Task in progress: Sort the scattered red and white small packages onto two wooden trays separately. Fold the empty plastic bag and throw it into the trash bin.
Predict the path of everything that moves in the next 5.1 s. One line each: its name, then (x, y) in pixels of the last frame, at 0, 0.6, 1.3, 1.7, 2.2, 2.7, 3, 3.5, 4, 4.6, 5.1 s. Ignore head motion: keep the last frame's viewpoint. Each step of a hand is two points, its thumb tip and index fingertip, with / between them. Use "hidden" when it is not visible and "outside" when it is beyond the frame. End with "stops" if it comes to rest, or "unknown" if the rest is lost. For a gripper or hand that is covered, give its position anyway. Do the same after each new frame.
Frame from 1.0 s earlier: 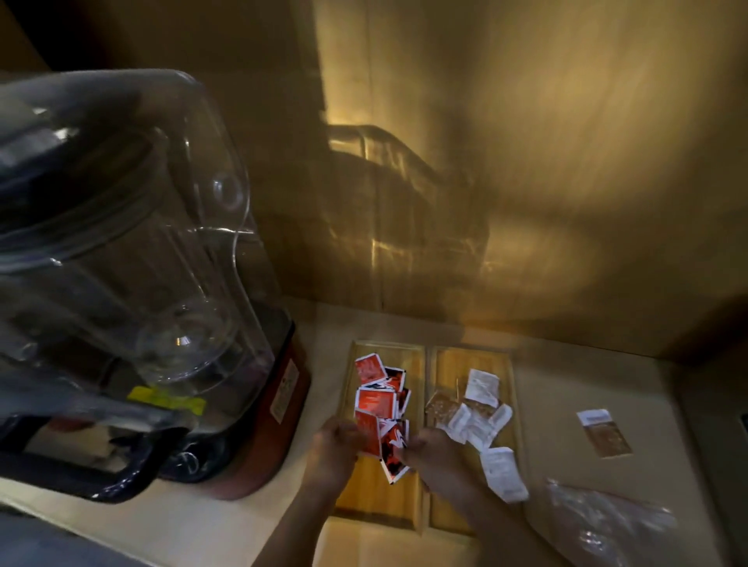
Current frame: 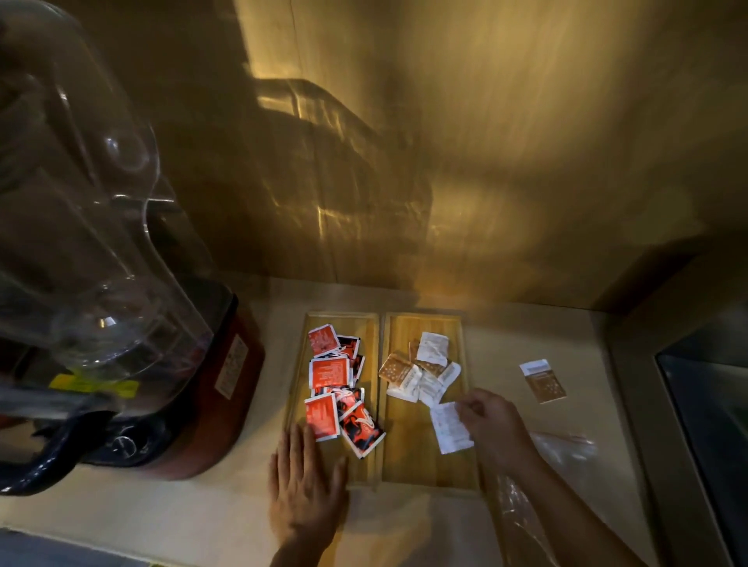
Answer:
brown and white packet: (542, 381) (540, 377) (443, 403) (409, 425) stops
clear plastic zip bag: (549, 491) (549, 491) (549, 491) (549, 491) (549, 491) (549, 491) (592, 531) (625, 524) (614, 485) (611, 505) (606, 551)
left hand: (345, 451)/(304, 421) (340, 450)/(304, 436) (338, 449)/(307, 436) (338, 452)/(306, 436) (350, 441)/(314, 410) (519, 514)/(495, 501) (542, 534)/(518, 487) (574, 497)/(568, 500) (534, 437)/(528, 445) (500, 445)/(536, 451) (546, 484)/(541, 477)
right hand: (458, 407)/(454, 413) (535, 381)/(558, 377) (445, 406)/(455, 420) (414, 424)/(420, 441) (461, 412)/(463, 421) (593, 486)/(584, 493) (583, 505)/(609, 509) (608, 498)/(599, 497) (605, 457)/(617, 470) (607, 474)/(609, 462) (597, 470)/(605, 494)

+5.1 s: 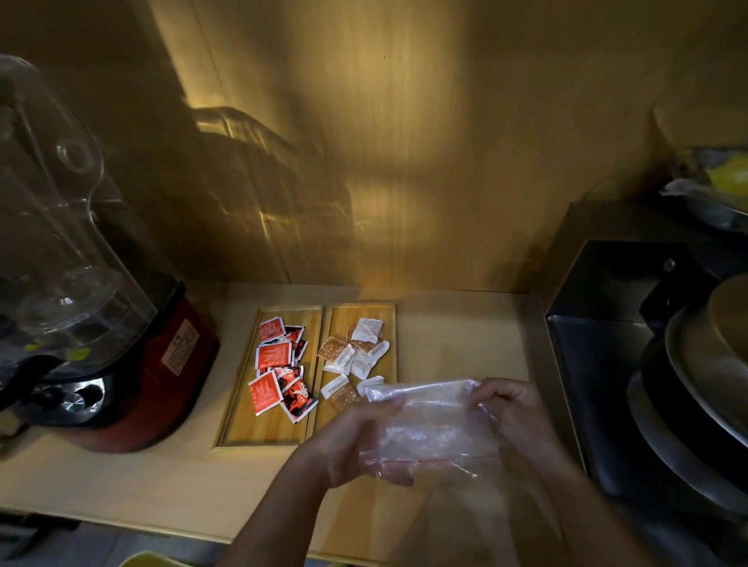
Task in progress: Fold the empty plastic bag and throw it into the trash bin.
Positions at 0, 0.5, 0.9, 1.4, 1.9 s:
clear plastic zip bag: (428, 427) (401, 414) (296, 449) outside outside
left hand: (410, 400)/(421, 406) (390, 421)/(383, 396) (273, 468)/(281, 462) outside outside
right hand: (476, 403)/(465, 411) (421, 402)/(421, 385) (352, 448)/(355, 454) outside outside

